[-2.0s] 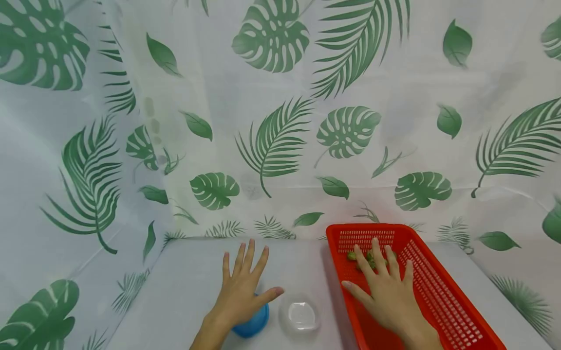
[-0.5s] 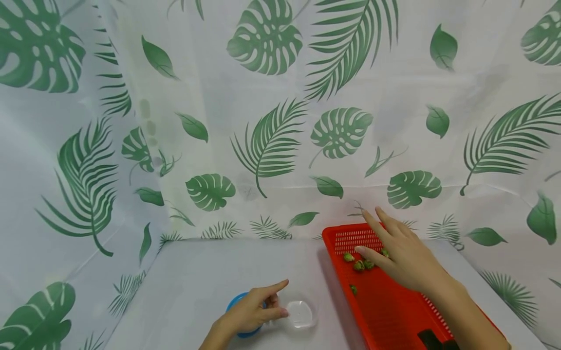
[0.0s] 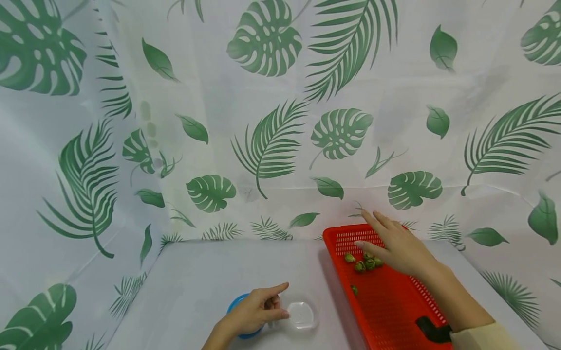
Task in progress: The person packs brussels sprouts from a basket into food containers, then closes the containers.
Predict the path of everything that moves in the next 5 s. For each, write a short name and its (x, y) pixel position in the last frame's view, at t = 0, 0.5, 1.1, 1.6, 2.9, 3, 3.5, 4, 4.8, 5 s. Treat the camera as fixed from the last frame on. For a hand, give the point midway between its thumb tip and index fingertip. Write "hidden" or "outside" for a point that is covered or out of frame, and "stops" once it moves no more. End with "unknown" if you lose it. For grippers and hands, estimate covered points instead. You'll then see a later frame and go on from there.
green brussels sprout: (354, 290) (354, 290) (354, 290) (354, 290) (356, 291) (356, 291) (356, 289) (356, 284) (358, 259) (359, 255)
right hand: (368, 227) (364, 243) (362, 272) (363, 287) (361, 289) (361, 289) (361, 289) (362, 284) (365, 260) (365, 257)

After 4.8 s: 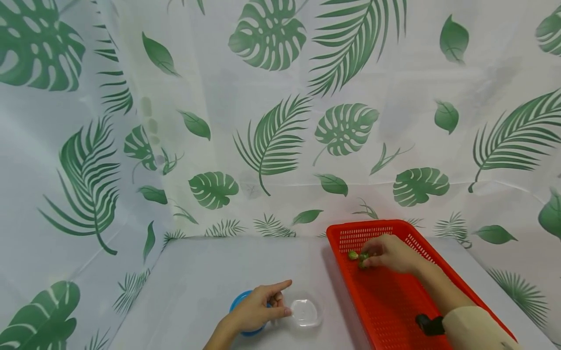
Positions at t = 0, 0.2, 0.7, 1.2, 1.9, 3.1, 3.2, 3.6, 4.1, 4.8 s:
green brussels sprout: (363, 258) (363, 253) (360, 244) (355, 239) (353, 239) (329, 257) (326, 258) (317, 261) (305, 267) (289, 276)
left hand: (302, 294) (301, 294) (301, 294) (302, 294) (302, 293) (301, 293) (300, 293) (298, 291) (295, 290) (292, 287)
right hand: (369, 258) (370, 255) (366, 245) (362, 242) (360, 241) (338, 261) (334, 261) (324, 265) (312, 271) (297, 277)

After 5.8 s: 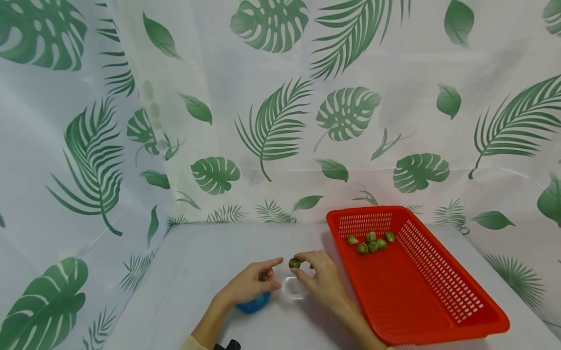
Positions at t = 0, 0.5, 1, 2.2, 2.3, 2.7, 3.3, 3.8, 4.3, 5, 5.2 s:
green brussels sprout: (294, 263) (291, 273) (291, 277) (287, 289) stops
right hand: (303, 263) (301, 273) (300, 276) (301, 276) (300, 274) (293, 271) (295, 265) (322, 249) (357, 231) (373, 213) (373, 211)

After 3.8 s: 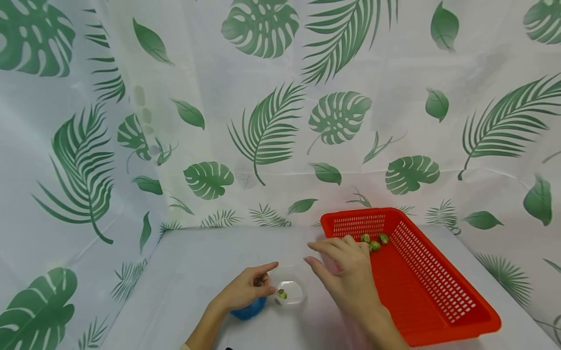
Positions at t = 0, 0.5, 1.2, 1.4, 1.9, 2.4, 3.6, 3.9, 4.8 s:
right hand: (316, 252) (350, 233) (365, 215) (365, 213) (368, 212) (362, 217) (355, 230) (357, 232) (353, 241)

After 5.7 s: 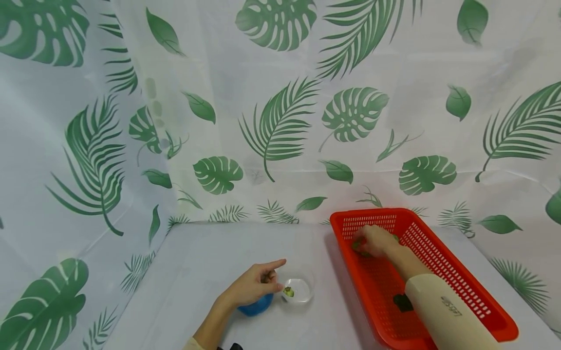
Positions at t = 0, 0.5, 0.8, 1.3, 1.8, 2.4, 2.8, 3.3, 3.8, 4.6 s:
green brussels sprout: (357, 244) (357, 244) (360, 240) (359, 234) (360, 224) (347, 215) (342, 213) (336, 214) (331, 214) (321, 228)
right hand: (361, 246) (361, 245) (364, 242) (364, 234) (366, 225) (354, 216) (349, 214) (343, 215) (339, 215) (328, 230)

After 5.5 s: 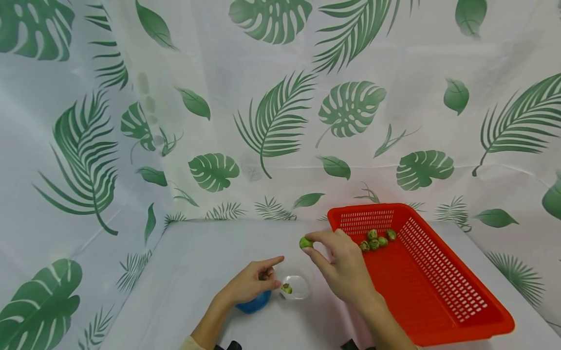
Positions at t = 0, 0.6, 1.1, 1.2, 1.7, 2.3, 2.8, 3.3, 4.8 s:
green brussels sprout: (306, 243) (300, 248) (294, 250) (294, 250) (295, 253) (293, 259) (292, 268) (291, 271) (289, 276)
right hand: (313, 245) (307, 250) (301, 252) (302, 252) (302, 254) (302, 260) (300, 268) (299, 271) (298, 276)

